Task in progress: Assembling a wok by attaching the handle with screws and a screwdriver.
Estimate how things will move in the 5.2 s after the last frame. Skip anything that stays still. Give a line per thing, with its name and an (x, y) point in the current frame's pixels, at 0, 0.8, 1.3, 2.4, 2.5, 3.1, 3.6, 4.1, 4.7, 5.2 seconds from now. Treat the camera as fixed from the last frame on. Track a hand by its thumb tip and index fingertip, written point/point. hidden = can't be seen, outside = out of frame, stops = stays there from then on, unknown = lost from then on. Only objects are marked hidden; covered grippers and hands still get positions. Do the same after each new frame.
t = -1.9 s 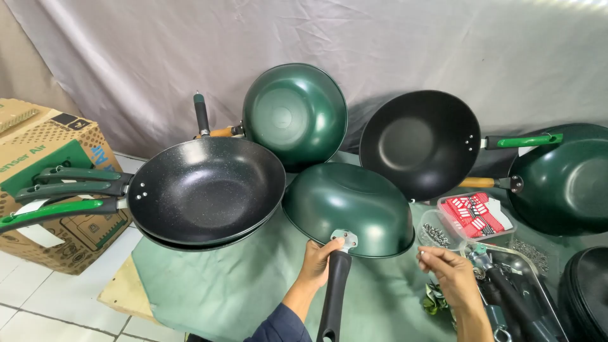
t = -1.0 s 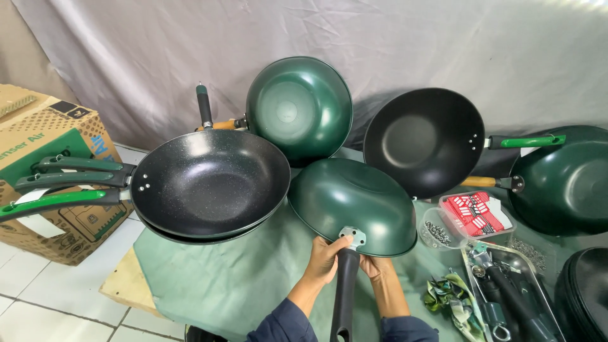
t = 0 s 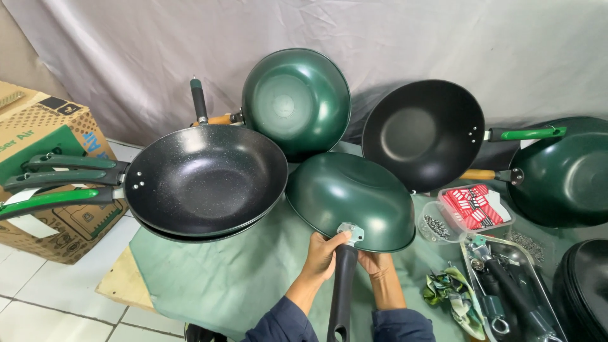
left hand: (351, 233)/(343, 246) (351, 235)/(335, 252) (352, 236)/(336, 254) (353, 238)/(337, 255) (354, 238)/(336, 256) (356, 238)/(340, 255) (353, 236)/(338, 253) (350, 246)/(348, 233) stops
right hand: (356, 254)/(351, 250) (452, 228)/(442, 222) (446, 224)/(445, 226) (442, 242)/(444, 240) (445, 241)/(445, 240) (406, 232)/(408, 233) (354, 239)/(360, 242) (358, 230)/(355, 235) (355, 235)/(352, 238) (357, 235)/(357, 240)

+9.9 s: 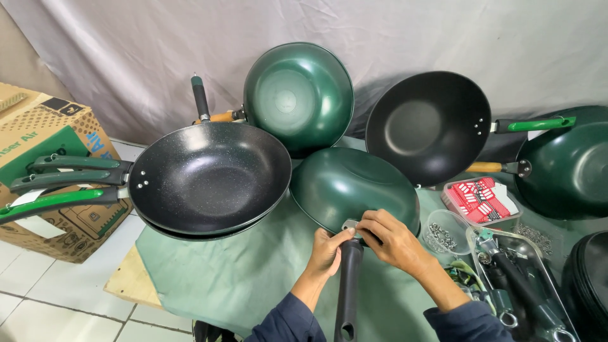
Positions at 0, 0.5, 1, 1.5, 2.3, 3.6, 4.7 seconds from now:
left hand: (354, 237)/(352, 228) (353, 238)/(351, 229) (352, 237)/(351, 227) (353, 238)/(351, 227) (352, 237)/(351, 228) (354, 237)/(352, 227) (356, 228)/(337, 245)
right hand: (360, 227)/(359, 228) (357, 224)/(355, 224) (364, 216)/(365, 226) (360, 218)/(360, 223) (358, 224)/(364, 228) (386, 224)/(364, 225) (374, 225)/(364, 220)

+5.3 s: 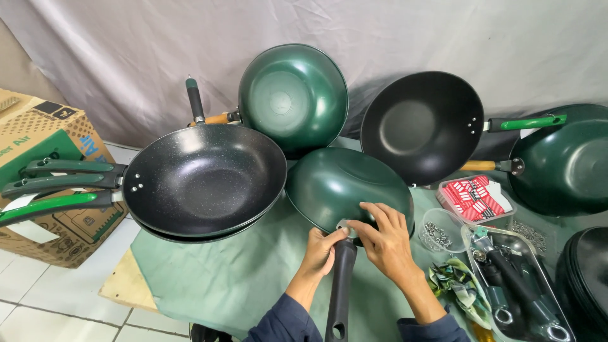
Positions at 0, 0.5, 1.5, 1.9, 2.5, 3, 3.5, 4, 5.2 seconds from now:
small silver screw: hidden hidden hidden hidden (407, 262) (367, 252) hidden hidden hidden
left hand: (346, 238)/(344, 226) (347, 237)/(344, 227) (348, 238)/(346, 230) (350, 237)/(347, 231) (353, 231)/(342, 245) (353, 230)/(344, 247) (351, 236)/(348, 229) (347, 235)/(345, 225) (346, 236)/(344, 226)
right hand: (357, 225)/(351, 224) (355, 222)/(354, 222) (443, 233)/(439, 232) (441, 231)/(441, 230) (406, 266)/(410, 263) (370, 250)/(367, 252) (364, 234)/(367, 222) (365, 225)/(366, 211) (434, 306)/(429, 280)

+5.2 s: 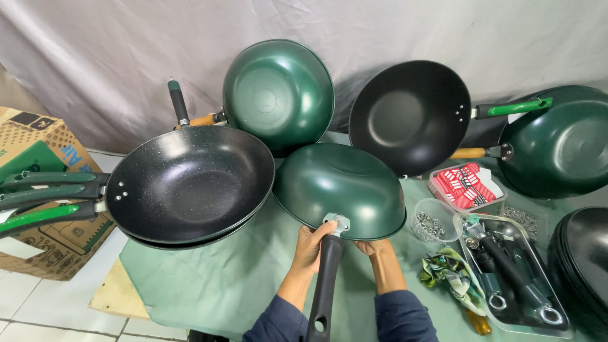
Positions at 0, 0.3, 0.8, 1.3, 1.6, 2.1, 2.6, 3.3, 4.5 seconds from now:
small silver nut: hidden hidden hidden hidden hidden hidden hidden (425, 204) (343, 229)
left hand: (334, 232)/(333, 221) (338, 231)/(334, 227) (339, 231)/(336, 227) (341, 231)/(335, 235) (338, 225)/(326, 246) (337, 227)/(320, 249) (337, 229)/(319, 250) (339, 227)/(322, 248) (337, 227)/(325, 246)
right hand: (425, 298)/(419, 271) (358, 229)/(356, 205) (355, 230)/(352, 208) (362, 251)/(358, 240) (411, 266)/(405, 269) (445, 218)/(430, 212) (421, 214)/(430, 212) (427, 208)/(429, 207) (350, 237)/(347, 227)

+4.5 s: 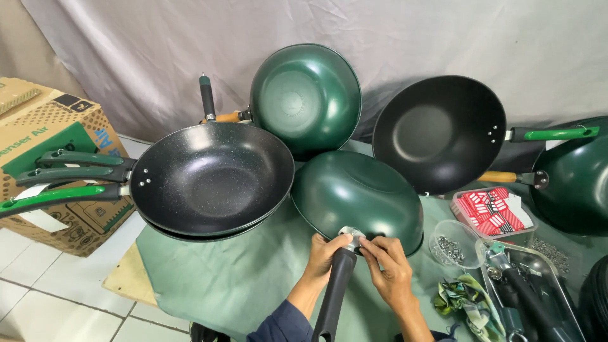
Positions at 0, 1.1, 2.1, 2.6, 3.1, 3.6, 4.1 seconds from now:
right hand: (365, 249)/(362, 238) (361, 250)/(364, 245) (384, 256)/(365, 246) (386, 256)/(366, 252) (384, 254)/(366, 245) (365, 249)/(364, 245) (363, 250)/(367, 240)

